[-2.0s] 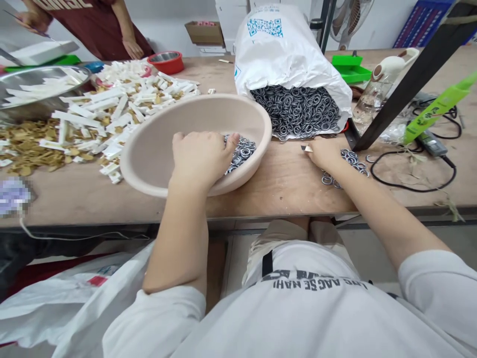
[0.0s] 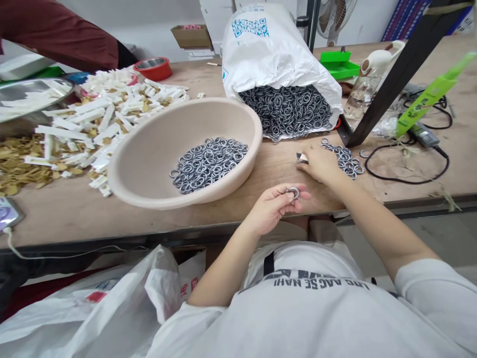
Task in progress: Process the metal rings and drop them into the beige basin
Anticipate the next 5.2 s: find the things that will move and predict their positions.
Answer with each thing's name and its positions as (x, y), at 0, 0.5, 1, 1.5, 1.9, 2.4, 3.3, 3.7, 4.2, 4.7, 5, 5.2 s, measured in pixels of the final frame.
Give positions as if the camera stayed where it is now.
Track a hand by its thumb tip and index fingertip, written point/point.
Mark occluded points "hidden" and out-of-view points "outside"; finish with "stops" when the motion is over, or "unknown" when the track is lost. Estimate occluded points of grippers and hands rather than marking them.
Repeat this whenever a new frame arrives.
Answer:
small trimming knife: (302, 157) (300, 172) (298, 180) (294, 185) (311, 155) (312, 174) (294, 189) (296, 189) (308, 157) (305, 182) (297, 188) (295, 194)
metal ring: hidden (291, 186) (283, 187) (289, 191) (280, 183) hidden hidden hidden hidden hidden hidden hidden
metal ring: hidden hidden hidden hidden hidden (295, 178) (288, 183) (290, 184) (275, 182) hidden hidden hidden
left hand: (296, 194)/(302, 189) (290, 180)/(292, 193) (281, 173)/(283, 195) (289, 181)/(290, 201) (278, 178)/(283, 183) (293, 177)/(295, 184) (288, 175)/(287, 193) (292, 179)/(290, 196) (278, 178)/(283, 177) (290, 179)/(292, 191) (282, 179)/(286, 196) (286, 182)/(289, 199)
right hand: (295, 162)/(305, 160) (290, 180)/(291, 187) (292, 184)/(295, 190) (295, 180)/(302, 192) (309, 159)/(315, 155) (296, 170)/(301, 175) (289, 193)/(299, 199) (293, 186)/(303, 194) (302, 162)/(308, 165) (294, 178)/(295, 183) (296, 190)/(306, 201) (293, 198)/(310, 207)

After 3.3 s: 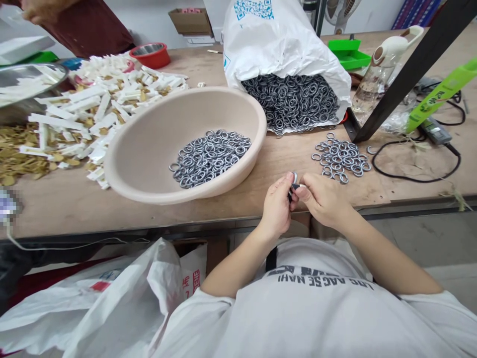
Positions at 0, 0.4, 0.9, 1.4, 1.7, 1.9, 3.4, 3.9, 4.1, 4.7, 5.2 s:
small trimming knife: (300, 186) (302, 186) (313, 152) (311, 179) (303, 185) (302, 191) (299, 192) (321, 165) (317, 189) (329, 172) (314, 179)
metal ring: (294, 179) (296, 181) (280, 178) hidden hidden hidden hidden hidden hidden hidden hidden
metal ring: hidden hidden hidden hidden hidden hidden hidden hidden hidden (313, 181) (302, 185)
left hand: (294, 171)/(292, 189) (299, 176)/(295, 193) (283, 174)/(288, 173) (296, 175)/(297, 188) (289, 175)/(291, 193) (292, 179)/(295, 196) (291, 169)/(290, 192) (303, 181)/(299, 201) (303, 181)/(299, 200) (295, 173)/(305, 184) (304, 177)/(301, 196)
right hand: (295, 190)/(305, 196) (299, 182)/(308, 191) (307, 157)/(313, 160) (300, 174)/(301, 179) (303, 186)/(313, 199) (299, 195)/(316, 205) (297, 194)/(306, 200) (312, 173)/(319, 181) (296, 199)/(303, 189) (316, 174)/(317, 182) (307, 185)/(313, 196)

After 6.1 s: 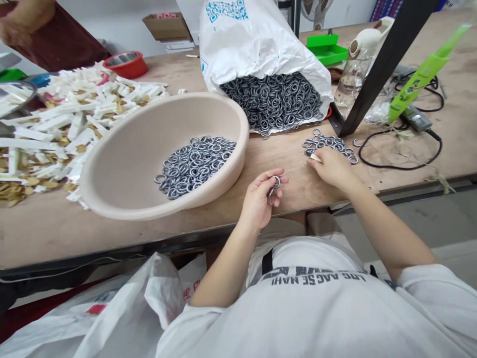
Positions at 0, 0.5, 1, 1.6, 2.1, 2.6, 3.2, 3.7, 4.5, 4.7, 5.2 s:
small trimming knife: (314, 156) (300, 174) (298, 168) (305, 154) (308, 145) (295, 176) (293, 183) (286, 193) (287, 167) (292, 173) (285, 187)
metal ring: hidden (288, 182) (291, 189) (285, 185) (270, 181) hidden hidden hidden hidden hidden hidden
metal ring: hidden hidden hidden hidden hidden (285, 176) (277, 186) (280, 189) hidden hidden hidden
left hand: (280, 175)/(283, 172) (286, 173)/(288, 191) (289, 176)/(288, 194) (284, 177)/(285, 196) (270, 173)/(275, 172) (282, 174)/(288, 179) (273, 173)/(279, 196) (278, 179)/(281, 201) (287, 176)/(289, 188) (281, 173)/(285, 190) (279, 172)/(280, 195)
right hand: (304, 161)/(311, 166) (289, 180)/(292, 182) (296, 174)/(306, 185) (296, 175)/(299, 185) (300, 149)/(309, 153) (287, 175)/(290, 191) (282, 188)/(291, 194) (284, 187)/(296, 197) (279, 172)/(288, 186) (276, 178)/(284, 177) (285, 188)/(294, 196)

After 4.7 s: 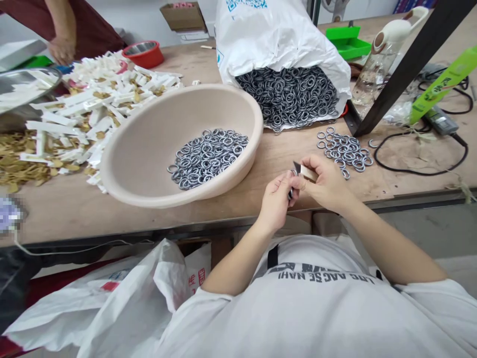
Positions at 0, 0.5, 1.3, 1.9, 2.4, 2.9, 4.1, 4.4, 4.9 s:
small trimming knife: (305, 171) (296, 185) (311, 174) (306, 187) (315, 156) (306, 158) (304, 184) (312, 163) (316, 132)
metal ring: hidden hidden (300, 183) (300, 182) (313, 196) hidden hidden hidden hidden
metal ring: hidden hidden hidden hidden hidden (302, 162) (299, 179) (310, 195) hidden
left hand: (294, 170)/(296, 188) (292, 169)/(291, 192) (304, 179)/(303, 197) (300, 174)/(300, 193) (311, 185)/(309, 206) (285, 166)/(288, 175) (298, 172)/(297, 187) (309, 185)/(303, 204) (207, 135)/(205, 132)
right hand: (289, 174)/(296, 174) (298, 186)/(304, 194) (302, 180)/(301, 182) (309, 188)/(316, 198) (314, 157)/(323, 168) (301, 160)/(308, 170) (303, 190)/(309, 196) (315, 164)/(316, 176) (313, 138)/(316, 136)

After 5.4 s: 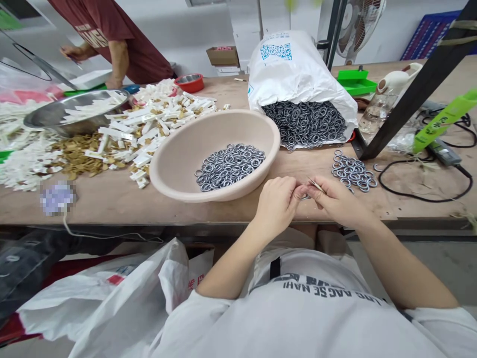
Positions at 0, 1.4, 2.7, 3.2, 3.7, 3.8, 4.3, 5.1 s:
small trimming knife: (315, 185) (329, 160) (309, 194) (335, 160) (331, 160) (321, 166) (317, 169) (301, 194)
metal ring: (304, 192) (312, 207) (302, 190) (299, 193) hidden hidden hidden hidden
metal ring: hidden hidden hidden hidden hidden (310, 178) (303, 186) (299, 187)
left hand: (305, 187)/(302, 194) (310, 190)/(305, 210) (298, 180)/(298, 197) (297, 182)/(296, 201) (270, 160)/(271, 156) (297, 174)/(297, 175) (303, 178)/(303, 196) (296, 175)/(296, 194)
right hand: (306, 187)/(310, 198) (328, 162)/(331, 175) (308, 195)/(314, 206) (329, 165)/(334, 171) (322, 162)/(323, 169) (314, 167)/(313, 178) (307, 174)/(303, 179) (299, 199)/(307, 205)

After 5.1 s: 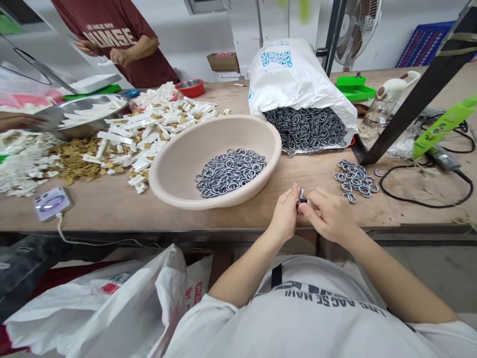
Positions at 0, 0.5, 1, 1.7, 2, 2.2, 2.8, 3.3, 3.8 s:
small trimming knife: (303, 201) (318, 182) (349, 156) (306, 207) (298, 209) (314, 204) (317, 195) (328, 176) (345, 171)
metal ring: hidden hidden hidden (290, 214) (272, 221) (296, 207) (306, 194) (323, 215) hidden
left hand: (299, 182)/(298, 201) (243, 163)/(244, 165) (269, 183)/(268, 171) (293, 212)/(290, 218) (274, 216)/(275, 229) (295, 198)/(303, 210) (305, 182)/(303, 203) (316, 196)/(311, 219) (272, 178)/(255, 183)
right hand: (301, 206)/(309, 212) (315, 187)/(318, 198) (344, 160)/(350, 159) (291, 208)/(294, 217) (282, 216)/(280, 215) (297, 207)/(292, 200) (316, 196)/(313, 204) (327, 181)/(331, 196) (335, 172)/(342, 180)

